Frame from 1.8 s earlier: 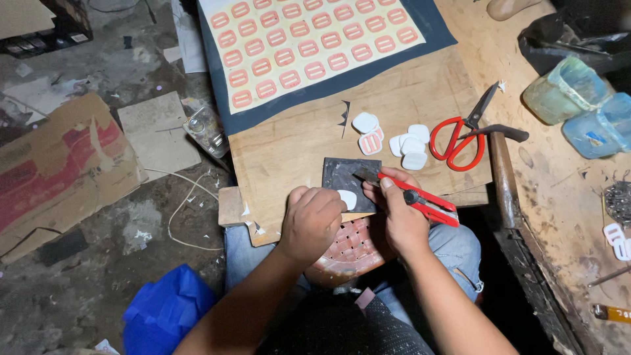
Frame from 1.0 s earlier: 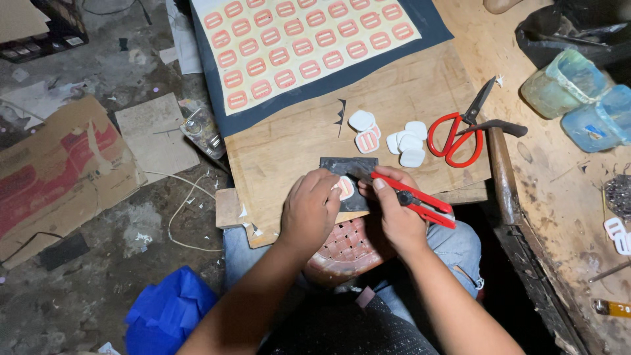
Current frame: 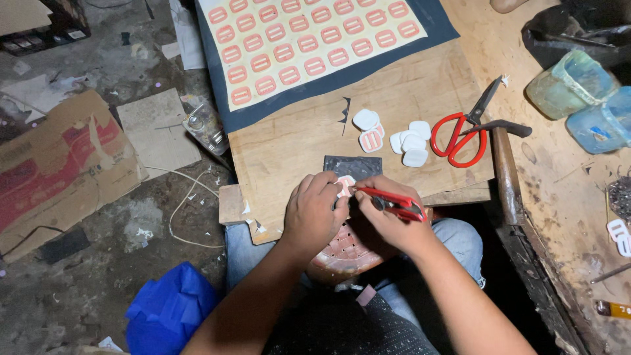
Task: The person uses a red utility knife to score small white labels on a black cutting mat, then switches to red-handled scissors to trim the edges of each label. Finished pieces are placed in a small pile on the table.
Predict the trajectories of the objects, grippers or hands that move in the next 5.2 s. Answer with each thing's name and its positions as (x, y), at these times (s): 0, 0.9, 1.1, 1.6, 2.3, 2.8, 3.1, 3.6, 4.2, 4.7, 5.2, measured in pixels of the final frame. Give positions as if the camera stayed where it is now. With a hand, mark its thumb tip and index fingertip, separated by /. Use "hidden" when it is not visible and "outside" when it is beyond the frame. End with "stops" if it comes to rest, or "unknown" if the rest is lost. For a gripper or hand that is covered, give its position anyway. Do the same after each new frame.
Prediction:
red utility knife: (391, 202) (445, 176) (437, 186) (400, 198) (392, 198) (388, 196) (388, 196) (387, 217) (374, 227) (375, 207) (407, 212)
small white label with pink print: (345, 185) (374, 147) (381, 137) stops
small white label with pink print: (415, 157) (410, 158) (401, 155) (342, 185) (341, 184) (341, 183) (342, 183) (343, 183) (345, 181) (343, 181) (351, 175)
left hand: (342, 202)/(339, 190) (400, 163)/(408, 147) (389, 166)/(395, 159) (337, 204)/(330, 187) (341, 201)/(334, 188) (342, 200)/(335, 187) (343, 199)/(337, 189) (341, 200)/(336, 192) (339, 201)/(336, 191) (339, 200)/(336, 192) (344, 186)/(345, 173)
right hand: (360, 196)/(359, 191) (420, 174)/(415, 165) (414, 187)/(406, 177) (368, 189)/(365, 174) (361, 190)/(358, 177) (357, 191)/(350, 179) (361, 196)/(355, 187) (356, 204)/(359, 186) (346, 204)/(347, 191) (350, 207)/(348, 189) (449, 299)/(440, 283)

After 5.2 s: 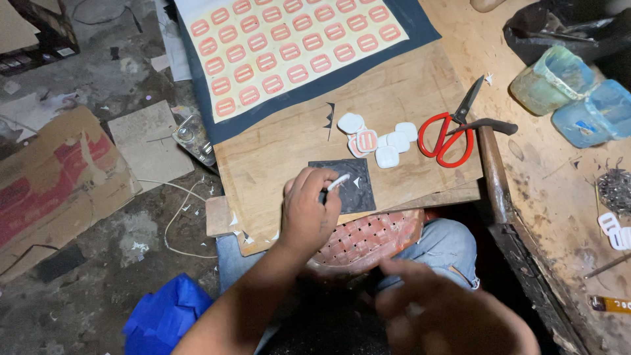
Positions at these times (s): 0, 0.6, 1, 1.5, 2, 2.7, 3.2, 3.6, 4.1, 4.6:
red utility knife: (397, 215) (437, 219) (464, 221) (427, 239) (457, 245) (410, 253) (410, 255) (439, 230) (426, 231) (446, 222)
small white label with pink print: (338, 181) (365, 135) (364, 128) (363, 119) stops
small white label with pink print: (386, 157) (386, 157) (386, 157) (377, 171) (346, 179) stops
left hand: (334, 191)/(334, 179) (349, 144)/(350, 138) (369, 139)/(372, 125) (368, 176)/(371, 170) (341, 186)/(340, 171) (335, 185)/(339, 169) stops
right hand: (438, 303)/(428, 287) outside/(506, 350) (433, 199)/(430, 183) (411, 214)/(416, 196) (437, 223)/(447, 204) (403, 243)/(416, 220) (420, 279)/(423, 227) (430, 235)/(444, 214) (424, 235)/(423, 210) (443, 221)/(450, 198)

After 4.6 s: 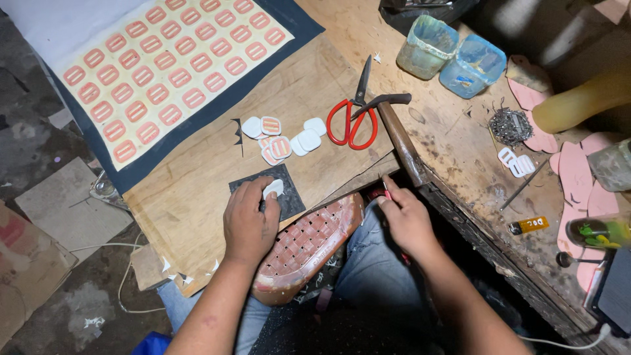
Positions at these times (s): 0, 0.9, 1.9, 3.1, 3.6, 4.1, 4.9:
red utility knife: (388, 196) (381, 203) (330, 185) (335, 197) (321, 200) (314, 205) (312, 216)
small white label with pink print: (273, 188) (275, 188) (268, 203) (270, 193) stops
left hand: (272, 195)/(270, 181) (275, 195)/(269, 179) (271, 220)/(264, 204) (273, 208)/(265, 200) stops
right hand: (385, 196)/(385, 173) (378, 209)/(371, 187) (347, 204)/(342, 201) (302, 198)/(300, 180) (289, 197)/(285, 183) (286, 203)/(282, 191) (283, 208)/(280, 190)

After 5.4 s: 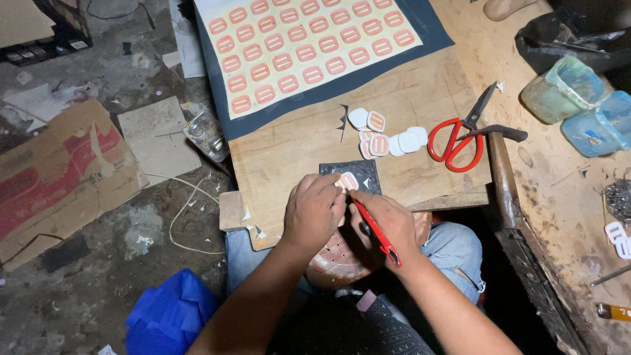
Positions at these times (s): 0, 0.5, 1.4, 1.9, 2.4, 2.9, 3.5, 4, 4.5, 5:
red utility knife: (375, 229) (382, 231) (416, 215) (412, 218) (411, 214) (400, 211) (402, 210) (396, 208) (403, 199) (388, 221)
small white label with pink print: (347, 181) (349, 186) (362, 154) (369, 136) stops
small white label with pink print: (409, 142) (409, 142) hidden hidden (354, 187) (355, 185) stops
left hand: (341, 198)/(340, 192) (341, 190)/(340, 181) (394, 138)/(400, 131) (363, 156)/(369, 150) (345, 203)/(345, 184) (351, 201)/(348, 188) (353, 201)/(348, 191) stops
right hand: (355, 212)/(353, 193) (357, 211)/(357, 196) (392, 199)/(392, 185) (386, 202)/(388, 187) (383, 196)/(386, 181) (373, 195)/(375, 180) (373, 194)/(374, 180) (367, 192)/(368, 181) (373, 191)/(372, 182) (363, 201)/(366, 185)

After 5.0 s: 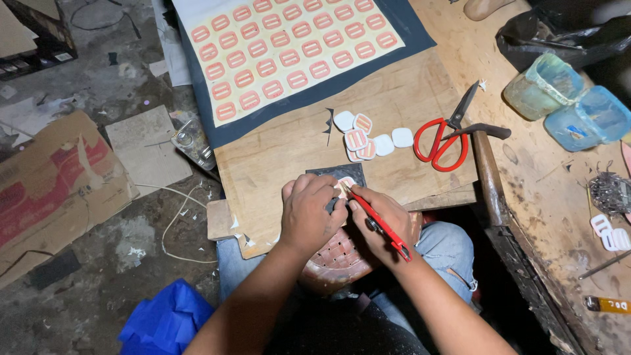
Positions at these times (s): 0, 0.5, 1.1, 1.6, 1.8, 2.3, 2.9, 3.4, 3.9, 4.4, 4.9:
red utility knife: (379, 223) (373, 225) (383, 233) (386, 221) (414, 231) (412, 226) (414, 223) (406, 206) (417, 209) (401, 211) (399, 207)
black cutting mat: (337, 187) (337, 187) (337, 187) (337, 187) (337, 187) (330, 175) (333, 177) (332, 177) (333, 198) stops
small white label with pink print: (346, 185) (346, 187) (350, 188) (349, 187) (353, 183) hidden hidden (350, 143) stops
small white label with pink print: (384, 145) (384, 145) (384, 145) (384, 145) (384, 145) (386, 143) (389, 129) (315, 189) (304, 208) (327, 195) (334, 199)
left hand: (342, 205)/(337, 196) (342, 204)/(338, 195) (342, 190)/(337, 177) (340, 192)/(339, 180) (343, 186)/(345, 173) (378, 149)/(381, 132) (378, 130)/(379, 111) (308, 183)/(308, 180) (301, 202)/(301, 200) (330, 214)/(327, 196) (334, 213)/(326, 196)
right hand: (353, 204)/(356, 188) (355, 211)/(354, 195) (360, 214)/(361, 199) (363, 207)/(363, 195) (388, 208)/(392, 192) (386, 207)/(392, 193) (388, 204)/(391, 191) (387, 195)/(366, 194) (396, 199)/(378, 199) (371, 201)/(370, 188) (370, 192)/(364, 179)

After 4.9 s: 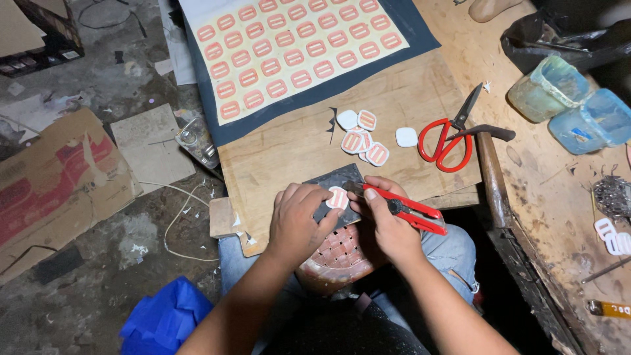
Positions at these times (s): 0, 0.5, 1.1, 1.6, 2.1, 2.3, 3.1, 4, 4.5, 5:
red utility knife: (401, 208) (389, 209) (378, 213) (387, 208) (371, 232) (367, 239) (385, 234) (421, 220) (407, 225) (414, 214)
small white label with pink print: (336, 198) (336, 193) (335, 192) (335, 192) (338, 190) (338, 191) (343, 192) (361, 141) (346, 143) (346, 143)
small white label with pink print: (406, 137) (406, 137) (406, 137) (406, 137) (406, 137) (406, 137) (406, 137) (406, 137) (408, 140) (332, 194)
left hand: (336, 213)/(329, 196) (335, 209)/(329, 199) (335, 207)/(332, 200) (336, 207)/(330, 201) (333, 210)/(331, 201) (332, 211)/(331, 200) (332, 205)/(335, 192) (357, 148)/(356, 137) (398, 142)/(415, 124) (329, 209)/(331, 198)
right hand: (372, 192)/(366, 179) (360, 195)/(360, 182) (350, 200)/(349, 189) (353, 198)/(354, 186) (343, 212)/(347, 196) (340, 214)/(343, 198) (354, 216)/(357, 201) (398, 200)/(398, 187) (382, 206)/(384, 192) (387, 197)/(387, 186)

